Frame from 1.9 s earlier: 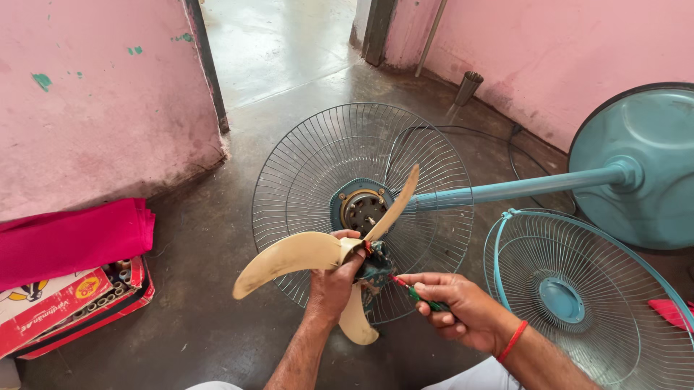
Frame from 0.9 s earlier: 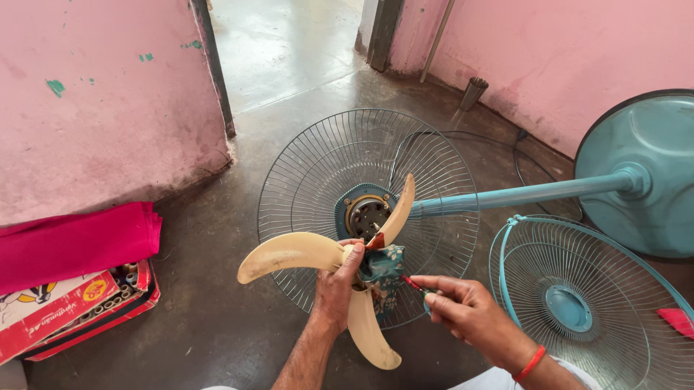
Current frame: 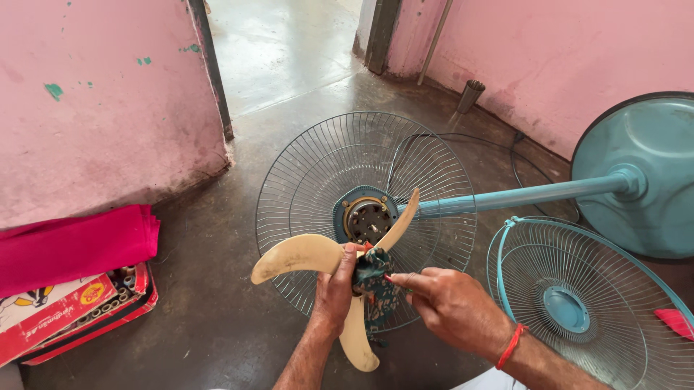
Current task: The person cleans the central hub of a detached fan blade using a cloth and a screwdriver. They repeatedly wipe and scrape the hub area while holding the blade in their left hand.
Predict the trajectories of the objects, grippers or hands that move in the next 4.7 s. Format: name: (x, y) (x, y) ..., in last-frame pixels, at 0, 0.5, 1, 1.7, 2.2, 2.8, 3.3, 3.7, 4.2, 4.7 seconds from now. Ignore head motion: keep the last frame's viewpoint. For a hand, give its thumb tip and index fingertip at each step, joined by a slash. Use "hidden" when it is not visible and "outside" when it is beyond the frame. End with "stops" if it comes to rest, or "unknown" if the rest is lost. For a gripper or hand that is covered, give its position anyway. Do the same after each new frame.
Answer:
screwdriver with green handle and red shaft: (397, 281) (410, 279) (418, 277) (405, 273) (405, 282) (404, 274) (403, 280) (407, 271) (395, 271) (399, 269)
left hand: (348, 246)/(368, 252) (363, 252)/(367, 249) (362, 258)/(360, 247) (359, 265)/(363, 246) (360, 272)/(366, 248) stops
right hand: (409, 297)/(390, 276) (415, 292)/(394, 269) (433, 299)/(411, 272) (428, 298)/(392, 262) (414, 293)/(396, 278) (433, 297)/(399, 266) (412, 292)/(394, 275) (430, 294)/(394, 263) (416, 290)/(398, 270) (422, 287)/(401, 267)

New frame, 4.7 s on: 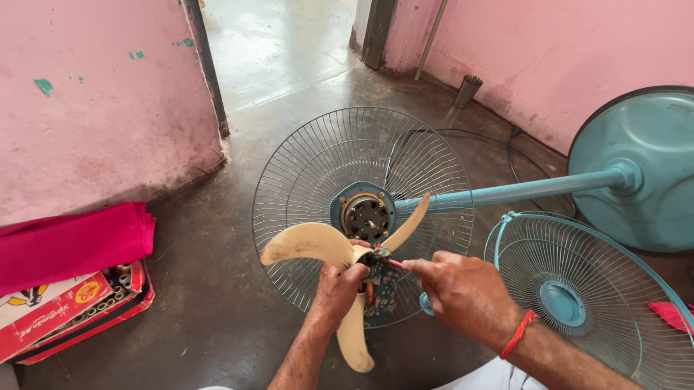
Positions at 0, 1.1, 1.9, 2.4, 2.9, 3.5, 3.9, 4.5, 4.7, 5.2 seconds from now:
dark green patterned cloth with orange border: (381, 286) (376, 283) (380, 282) (383, 281) (384, 281) (378, 271) (379, 271) (378, 276) stops
screwdriver with green handle and red shaft: (399, 265) (397, 272) (396, 266) (400, 264) (413, 280) (410, 285) (401, 288) (392, 284) (390, 276) (388, 282)
left hand: (363, 270)/(369, 247) (359, 266)/(362, 241) (362, 267)/(366, 242) (363, 268)/(367, 243) (341, 235)/(369, 244) (332, 234)/(365, 241) (332, 234)/(365, 242) (341, 237)/(365, 241) (352, 241)/(369, 243) (352, 242)/(365, 243)
right hand: (422, 284)/(401, 264) (409, 289)/(393, 269) (416, 286)/(398, 263) (419, 288)/(400, 262) (416, 291)/(402, 272) (414, 301)/(401, 279) (407, 301)/(389, 278) (401, 294)/(382, 283) (408, 292)/(389, 273) (402, 302)/(388, 282)

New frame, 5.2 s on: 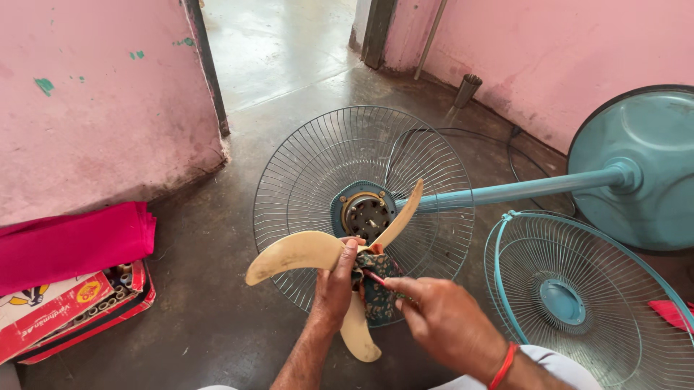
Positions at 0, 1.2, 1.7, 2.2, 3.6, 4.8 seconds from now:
cream three-bladed fan blade: (357, 260) (353, 258) (351, 260) (348, 256) (340, 247) (345, 246)
dark green patterned cloth with orange border: (377, 283) (376, 278) (377, 267) (368, 272) (360, 267) (366, 272)
screwdriver with green handle and red shaft: (386, 284) (395, 289) (419, 265) (386, 291) (379, 302) (374, 292)
left hand: (350, 243)/(363, 244) (342, 241)/(361, 239) (333, 235)/(353, 234) (331, 237)/(353, 237) (327, 237)/(341, 229) (335, 236)/(345, 228)
right hand: (401, 304)/(386, 283) (404, 291)/(383, 283) (433, 288)/(415, 266) (410, 320)/(391, 290) (391, 312)/(373, 300) (395, 317)/(376, 285)

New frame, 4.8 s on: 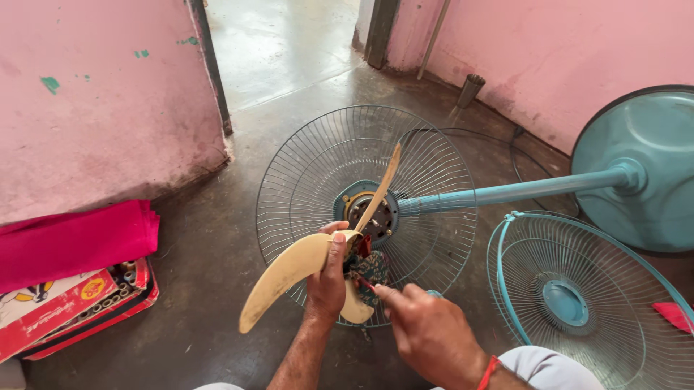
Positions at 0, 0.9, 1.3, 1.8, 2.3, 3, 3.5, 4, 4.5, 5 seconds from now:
dark green patterned cloth with orange border: (368, 270) (370, 273) (373, 279) (369, 270) (379, 257) (393, 296) (393, 296) (395, 299) (384, 273) (368, 261)
screwdriver with green handle and red shaft: (375, 290) (393, 292) (400, 296) (399, 300) (419, 269) (404, 274) (416, 273) (415, 278) (410, 244) (422, 276)
left hand: (336, 234)/(346, 226) (339, 233)/(349, 226) (343, 232)/(352, 225) (329, 229)/(346, 223) (315, 231)/(338, 226) (315, 230)/(340, 229) (324, 232)/(343, 235) (328, 234)/(346, 233) (367, 247)/(355, 228) (358, 245)/(341, 221)
right hand: (397, 315)/(378, 282) (388, 304)/(375, 284) (391, 306)/(377, 283) (400, 299)/(380, 293) (432, 272)/(412, 270) (417, 289)/(410, 282) (406, 296)/(411, 288) (412, 298)/(418, 292) (392, 262)/(392, 262) (418, 283)/(407, 273)

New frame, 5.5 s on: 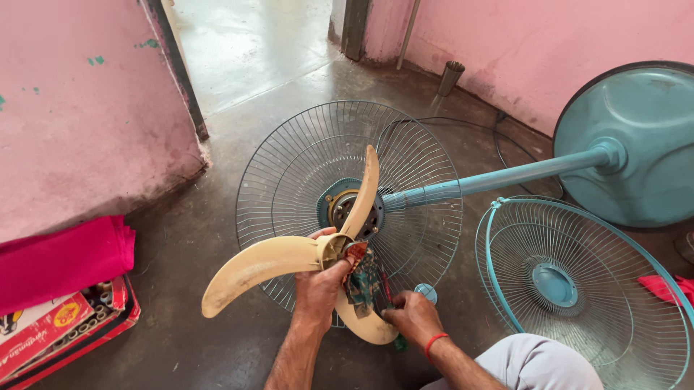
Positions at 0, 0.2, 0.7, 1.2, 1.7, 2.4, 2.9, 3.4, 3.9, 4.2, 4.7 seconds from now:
cream three-bladed fan blade: (333, 252) (338, 253) (341, 252) (339, 254) (341, 258) (348, 256) (338, 257) (335, 257) (342, 257) stops
dark green patterned cloth with orange border: (361, 275) (365, 279) (366, 273) (360, 275) (357, 290) (360, 285) (377, 291) (349, 289) (357, 287) (358, 288) (364, 285)
screwdriver with green handle and red shaft: (390, 301) (388, 332) (327, 357) (327, 357) (327, 357) (327, 357) (327, 357) (327, 357) (327, 357) (327, 357) hidden
left hand: (353, 255)/(335, 229) (357, 259)/(342, 232) (354, 258)/(344, 233) (342, 248)/(341, 230) (346, 254)/(344, 236) (359, 253)/(356, 243) (337, 245)/(336, 235) (341, 248)/(342, 238) (348, 251)/(347, 241) (346, 249)/(345, 239) (356, 270)/(345, 238)
right hand: (385, 313)/(393, 308) (377, 314)/(387, 306) (358, 292)/(362, 260) (369, 283)/(365, 266) (354, 283)/(347, 291) (375, 288)/(363, 273) (391, 286)/(385, 274) (359, 295)/(351, 275) (371, 295)/(357, 278) (368, 301)/(348, 277) (371, 278)/(363, 260)

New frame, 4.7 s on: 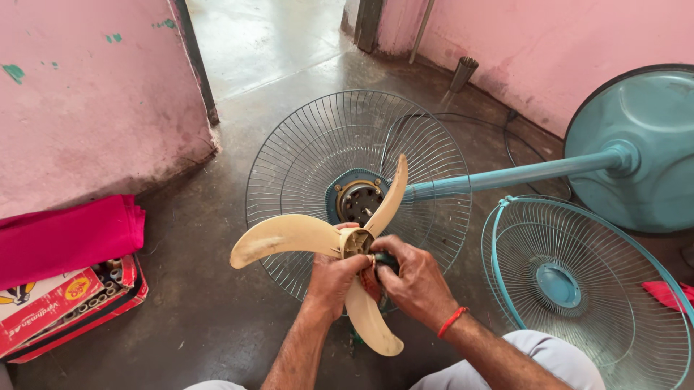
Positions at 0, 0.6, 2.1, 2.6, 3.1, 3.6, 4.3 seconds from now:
cream three-bladed fan blade: (355, 245) (332, 235) (342, 240) (344, 238) stops
screwdriver with green handle and red shaft: hidden hidden (398, 269) (404, 265) (398, 256) (388, 279) (425, 254)
left hand: (367, 258)/(357, 226) (345, 247)/(334, 213) (352, 252)/(345, 220) (350, 247)/(349, 222) stops
right hand: (382, 266)/(374, 249) (376, 320)/(361, 307) (391, 275)/(390, 258) (387, 273)/(384, 259) (386, 266)/(382, 253) (380, 281)/(374, 267) (404, 254)/(397, 249)

